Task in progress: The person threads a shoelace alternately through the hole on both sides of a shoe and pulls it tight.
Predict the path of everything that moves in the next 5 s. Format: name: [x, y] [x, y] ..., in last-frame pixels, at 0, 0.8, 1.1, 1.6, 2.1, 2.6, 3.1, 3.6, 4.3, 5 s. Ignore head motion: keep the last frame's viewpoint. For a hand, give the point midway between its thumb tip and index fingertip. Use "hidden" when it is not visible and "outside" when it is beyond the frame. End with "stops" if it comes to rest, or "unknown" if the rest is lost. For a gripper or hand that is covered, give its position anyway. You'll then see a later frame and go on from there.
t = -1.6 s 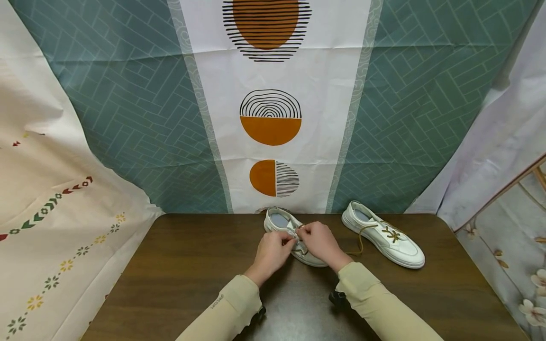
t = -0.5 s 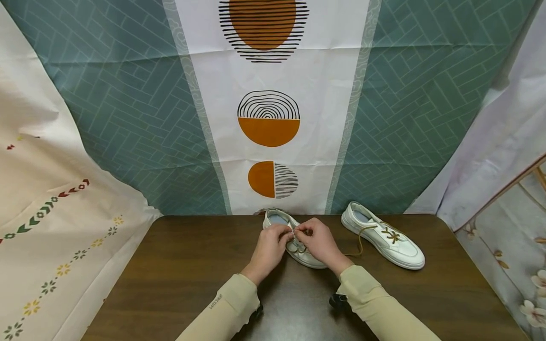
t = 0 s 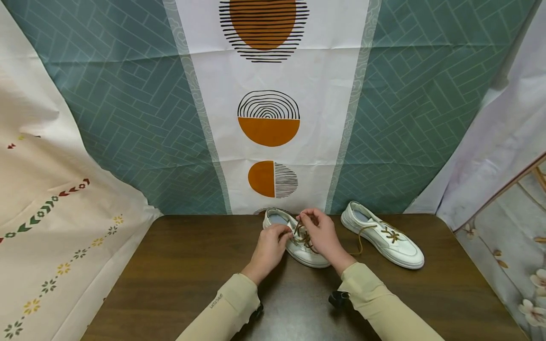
right hand: [298, 216] [302, 236] [307, 224] [316, 210] [311, 215] [307, 221] [314, 211] [313, 213] [294, 229] [297, 225]

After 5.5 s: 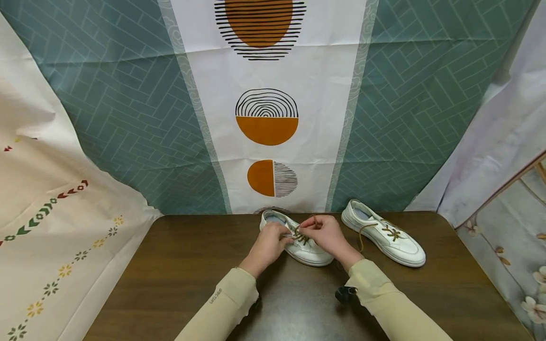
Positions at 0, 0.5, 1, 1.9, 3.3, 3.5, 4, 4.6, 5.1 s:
left hand: [290, 240] [286, 239] [278, 233] [279, 233] [280, 235] [281, 235] [284, 224] stops
right hand: [298, 229] [310, 268] [295, 229] [316, 207] [350, 175] [364, 170] [332, 184] [307, 220] [303, 224]

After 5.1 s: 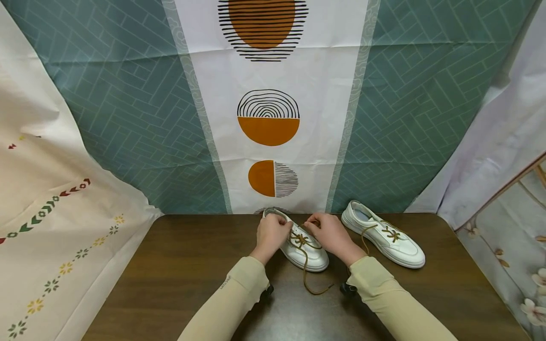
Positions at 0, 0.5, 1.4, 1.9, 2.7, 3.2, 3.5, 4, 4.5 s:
left hand: [288, 225] [289, 225] [289, 226] [293, 229] [283, 212] [286, 218] [282, 230] [281, 212] [270, 208]
right hand: [303, 225] [298, 232] [299, 232] [298, 230] [312, 236] [307, 240] stops

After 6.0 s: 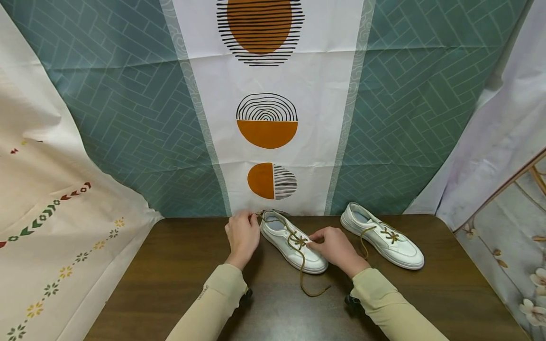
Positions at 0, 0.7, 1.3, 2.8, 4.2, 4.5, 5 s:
brown shoelace: [299, 242] [299, 242] [298, 242] [289, 229] [298, 240] stops
left hand: [253, 217] [319, 288] [316, 292] [285, 214] [288, 226] [288, 228] [288, 231]
right hand: [305, 243] [305, 242] [305, 242] [284, 228] [292, 224] stops

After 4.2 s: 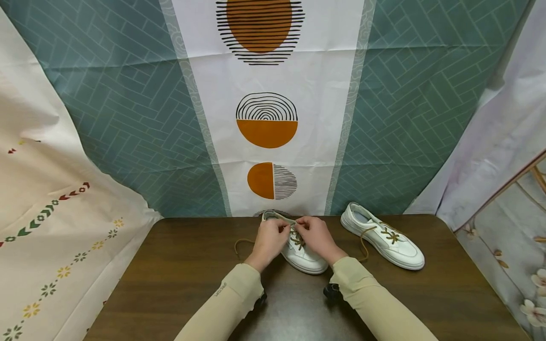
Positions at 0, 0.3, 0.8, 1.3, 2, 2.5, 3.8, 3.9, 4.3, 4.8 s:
left hand: [287, 226] [288, 228] [288, 231] [289, 230] [278, 228] [277, 229] [276, 229] [276, 230] [276, 227] [248, 231]
right hand: [292, 224] [292, 224] [292, 225] [298, 223] [307, 207] [314, 202] [318, 224] [318, 225] [316, 234] [317, 233]

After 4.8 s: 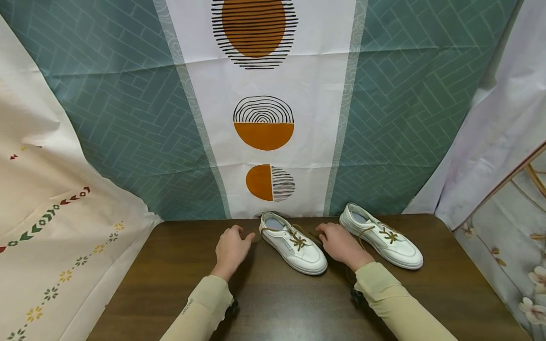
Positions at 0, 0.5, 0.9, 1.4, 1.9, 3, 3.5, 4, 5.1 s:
left hand: [247, 232] [244, 249] [261, 242] [294, 242] [293, 241] [276, 230] [285, 237] [283, 239] [273, 223]
right hand: [315, 234] [314, 234] [306, 222] [285, 224] [290, 236] [313, 209] [294, 225] [284, 234] [294, 233]

